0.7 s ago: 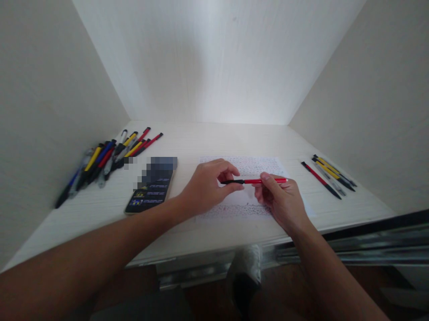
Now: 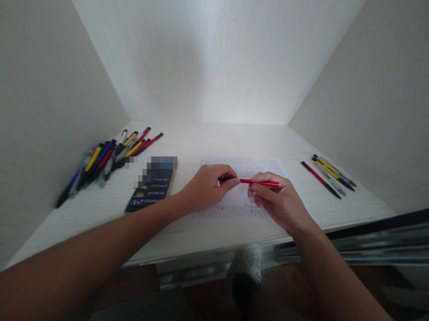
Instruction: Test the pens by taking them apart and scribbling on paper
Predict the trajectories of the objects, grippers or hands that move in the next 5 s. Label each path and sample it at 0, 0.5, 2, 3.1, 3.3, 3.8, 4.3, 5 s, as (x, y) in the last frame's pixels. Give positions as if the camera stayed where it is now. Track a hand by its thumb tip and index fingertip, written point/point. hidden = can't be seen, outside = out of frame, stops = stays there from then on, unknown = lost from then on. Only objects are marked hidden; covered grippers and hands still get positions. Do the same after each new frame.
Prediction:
red pen barrel: (260, 183) (246, 182) (242, 157) (250, 169) stops
black pen grip section: (225, 179) hidden hidden hidden hidden hidden (195, 163) (190, 166)
thin ink refill: hidden hidden (208, 164) (227, 165) (228, 161) (235, 152) (248, 161) (267, 174)
left hand: (238, 180)/(237, 183) (234, 177)/(230, 188) (202, 166)/(200, 171) (222, 165)/(221, 169) (221, 162)/(221, 166) (209, 160)/(207, 166) (200, 165)/(202, 166) (197, 166)/(193, 170)
right hand: (251, 185)/(250, 183) (250, 184)/(252, 185) (239, 160)/(240, 154) (250, 161)/(249, 161) (242, 160)/(238, 156) (248, 145)/(247, 150) (262, 139)/(253, 150) (276, 152)/(256, 176)

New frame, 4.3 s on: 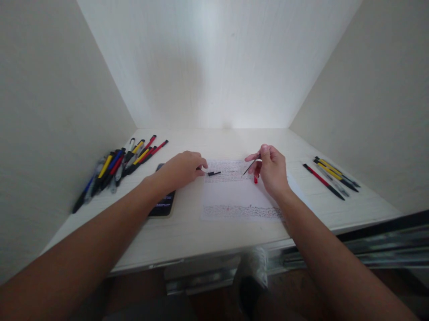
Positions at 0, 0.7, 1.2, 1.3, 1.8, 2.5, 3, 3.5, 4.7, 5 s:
black pen grip section: (200, 168) (195, 171) (192, 173) stops
thin ink refill: (251, 165) (270, 177) (265, 179) (268, 178) (260, 188) (253, 196) (257, 201) (269, 207) stops
left hand: (204, 170)/(206, 171) (202, 170)/(198, 175) (241, 209)/(239, 190) (241, 211)/(239, 191) (234, 221)/(239, 189) (218, 239)/(237, 195) (206, 240)/(235, 196) unknown
right hand: (263, 144)/(255, 154) (277, 156)/(259, 179) (252, 179)/(249, 180) (254, 177)/(252, 179) (248, 194)/(244, 196) (241, 209)/(239, 210) (243, 216)/(243, 217) (254, 223)/(254, 226) stops

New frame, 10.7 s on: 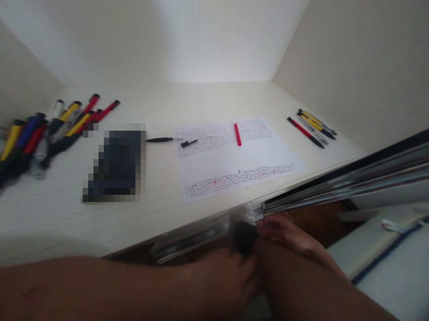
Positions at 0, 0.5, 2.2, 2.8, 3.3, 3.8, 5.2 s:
thin ink refill: (263, 212) (276, 212) (280, 212) (287, 170) (258, 162) (264, 166) (252, 136)
right hand: (261, 232)/(260, 231) (266, 228)/(266, 229) (271, 221)/(267, 220) (264, 182)/(259, 192) (238, 176)/(239, 183) (243, 185)/(243, 187) (233, 147)/(232, 151)

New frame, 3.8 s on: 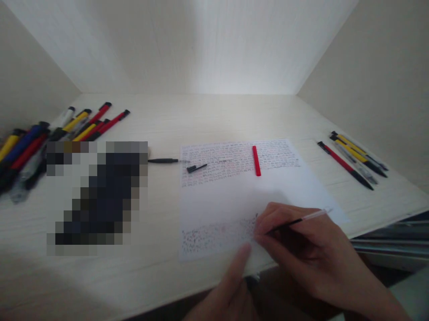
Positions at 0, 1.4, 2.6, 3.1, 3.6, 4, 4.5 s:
thin ink refill: (295, 221) (281, 177) (262, 148) (270, 146) (266, 157) stops
left hand: (253, 300)/(246, 292) (251, 293)/(246, 281) (240, 286)/(232, 282) (224, 249)/(227, 241) (217, 260)/(216, 242) (235, 276)/(248, 253) (238, 284)/(251, 263)
right hand: (262, 242)/(262, 249) (253, 189)/(250, 191) (244, 160)/(245, 163) (248, 159)/(250, 162) (246, 170)/(247, 171) stops

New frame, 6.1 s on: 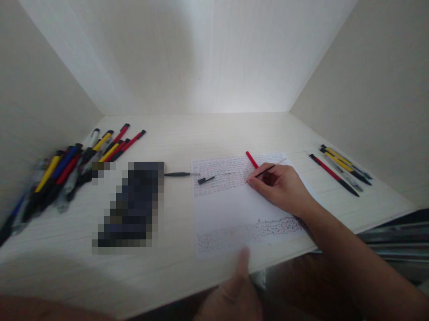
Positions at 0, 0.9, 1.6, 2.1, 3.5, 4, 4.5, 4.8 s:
black pen grip section: (178, 174) (178, 174) (178, 174) (178, 174) (182, 173) (183, 159) (191, 148) (193, 151)
thin ink refill: (267, 169) (267, 170) (281, 162) (288, 160) (202, 166) (211, 154) (227, 125) (223, 128)
left hand: (246, 297)/(245, 278) (246, 294)/(249, 278) (245, 284)/(268, 276) (270, 300)/(263, 304) (174, 172)/(179, 172) (179, 159)/(182, 159) (189, 159)/(192, 152) (189, 162)/(194, 156)
right hand: (248, 181)/(249, 182) (249, 180)/(250, 181) (257, 169)/(258, 171) (268, 157)/(264, 152) (195, 170)/(190, 174) (193, 156)/(194, 157) (211, 124)/(205, 130) (213, 127)/(205, 140)

